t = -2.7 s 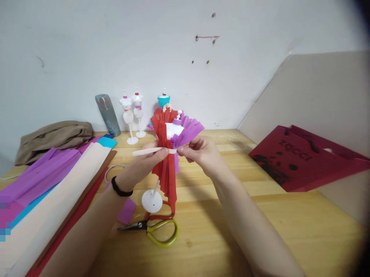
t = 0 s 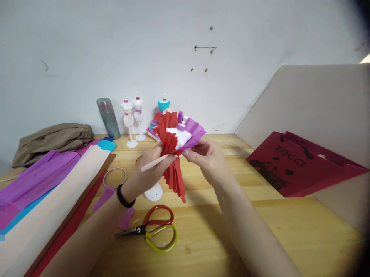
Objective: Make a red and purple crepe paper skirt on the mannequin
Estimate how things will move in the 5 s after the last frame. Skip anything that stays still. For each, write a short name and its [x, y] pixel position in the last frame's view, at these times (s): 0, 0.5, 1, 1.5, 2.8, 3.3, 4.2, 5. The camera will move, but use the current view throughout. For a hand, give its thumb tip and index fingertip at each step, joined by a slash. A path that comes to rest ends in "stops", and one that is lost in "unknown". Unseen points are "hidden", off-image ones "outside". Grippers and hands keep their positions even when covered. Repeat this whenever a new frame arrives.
narrow pale pink paper strip: [160, 160] [163, 163] [159, 158] [156, 152] [159, 156] stops
left hand: [176, 153]/[176, 156] [182, 157]/[180, 164] unknown
right hand: [181, 151]/[183, 148] [199, 136]/[202, 139] [202, 132]/[201, 139] [177, 153]/[177, 151] [186, 141]/[190, 148] [181, 145]/[183, 151] [169, 152]/[177, 156] [167, 153]/[178, 156]

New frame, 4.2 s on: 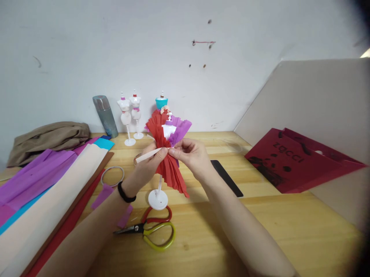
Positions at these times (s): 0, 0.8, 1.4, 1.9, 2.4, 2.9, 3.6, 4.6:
narrow pale pink paper strip: [154, 152] [156, 151] [157, 145] [158, 145] [162, 149] stops
left hand: [168, 147]/[168, 151] [166, 147]/[170, 156] [165, 143]/[164, 159] [164, 143]/[164, 157] [167, 144]/[165, 149] [167, 144]/[170, 145] [164, 146]/[164, 150] [160, 146]/[160, 152]
right hand: [165, 150]/[174, 153] [164, 150]/[175, 154] [167, 147]/[175, 153] [166, 148]/[177, 153] [164, 149]/[175, 154] [164, 150]/[176, 155] [163, 161]/[169, 153] [162, 166]/[163, 151]

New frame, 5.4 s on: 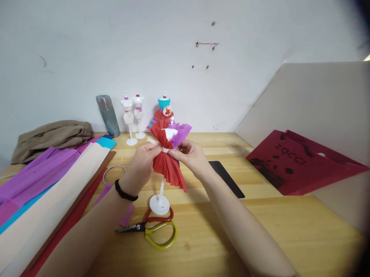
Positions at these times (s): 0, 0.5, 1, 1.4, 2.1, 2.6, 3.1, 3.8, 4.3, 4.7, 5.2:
white mini mannequin with red and purple pleated paper: [168, 150] [174, 146] [176, 147] [177, 145] [176, 145] [178, 144] [174, 145] [169, 148] [167, 148] [170, 144] [174, 148]
narrow pale pink paper strip: [162, 148] [160, 144] [160, 142] [160, 139] [160, 138] [169, 141] [170, 145] [168, 147] [168, 146] [170, 150] [170, 151]
left hand: [169, 145]/[169, 153] [168, 147]/[173, 150] [172, 146]/[172, 145] [170, 143]/[149, 120] [164, 144]/[167, 149] [167, 145]/[173, 143] [174, 151]/[174, 142] [177, 148]/[172, 143] [171, 148]/[169, 141] [173, 151]/[169, 143] [180, 157]/[173, 146]
right hand: [167, 151]/[168, 147] [167, 155]/[171, 145] [167, 156]/[170, 146] [168, 153]/[172, 141] [164, 153]/[171, 144] [168, 149]/[175, 139] [170, 146]/[173, 141] [170, 147]/[171, 146] [176, 143]/[175, 146] [187, 137]/[187, 129] [171, 153]/[178, 149]

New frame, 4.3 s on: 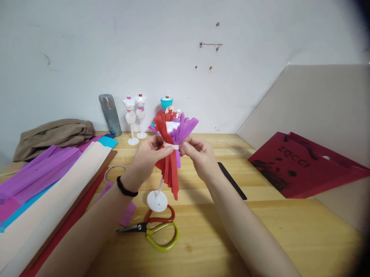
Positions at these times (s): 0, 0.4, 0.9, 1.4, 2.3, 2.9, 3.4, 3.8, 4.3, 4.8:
white mini mannequin with red and purple pleated paper: [171, 148] [174, 144] [177, 149] [182, 153] [168, 158] [166, 158] [173, 156] [171, 151] [169, 150] [174, 152]
narrow pale pink paper strip: [171, 146] [173, 150] [174, 151] [179, 159] [176, 167] [172, 165] [177, 159] [173, 152] [176, 150] [178, 156]
left hand: [175, 148]/[172, 141] [177, 151]/[172, 143] [183, 157]/[176, 146] [185, 162]/[180, 151] [165, 160]/[169, 154] [163, 157]/[168, 148] [170, 156]/[173, 152] [174, 152]/[175, 146] [173, 151]/[172, 146] [176, 158]/[174, 151]
right hand: [181, 143]/[179, 146] [191, 138]/[191, 130] [176, 153]/[183, 150] [186, 146]/[190, 151] [195, 136]/[186, 134] [176, 152]/[177, 159] [180, 152]/[181, 157] [177, 150]/[178, 150] [186, 150]/[189, 156] [186, 145]/[187, 149]

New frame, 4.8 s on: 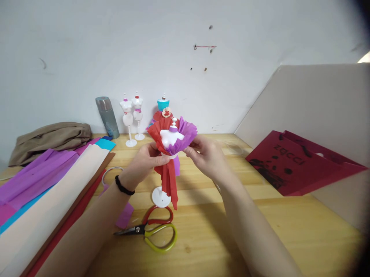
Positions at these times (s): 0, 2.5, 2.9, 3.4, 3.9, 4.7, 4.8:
white mini mannequin with red and purple pleated paper: [169, 152] [175, 182] [174, 193] [172, 195] [171, 193] [167, 196] [167, 195]
narrow pale pink paper strip: [173, 156] [174, 172] [177, 174] [176, 175] [176, 176] stops
left hand: [172, 159]/[170, 152] [165, 191]/[174, 194] [166, 204]/[173, 199] [165, 206]/[172, 201] [166, 206]/[170, 199] [168, 205]/[167, 202] [167, 205]/[167, 201]

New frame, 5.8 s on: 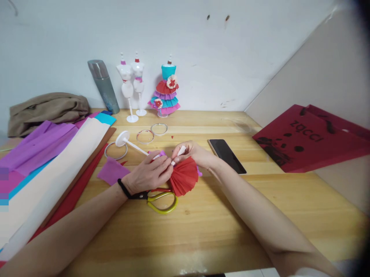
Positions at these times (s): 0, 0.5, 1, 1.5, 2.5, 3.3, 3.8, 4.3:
white mini mannequin with red and purple pleated paper: [171, 167] [172, 169] [173, 170] [173, 169] [159, 149] [164, 164] [163, 155] [160, 149]
narrow pale pink paper strip: [179, 155] [177, 156] [175, 157] [165, 169] [157, 148] [153, 162] [151, 155] [150, 149]
left hand: [168, 170]/[172, 168] [167, 172]/[174, 170] [169, 172]/[175, 171] [168, 172]/[177, 170] [152, 150]/[154, 155] [159, 169]/[154, 165] [156, 162]/[153, 155] [158, 156]/[154, 147]
right hand: [174, 164]/[175, 159] [174, 167]/[174, 161] [172, 165]/[172, 164] [177, 145]/[166, 155] [183, 133]/[178, 137] [191, 148]/[181, 131] [185, 146]/[184, 147] [197, 142]/[190, 133]

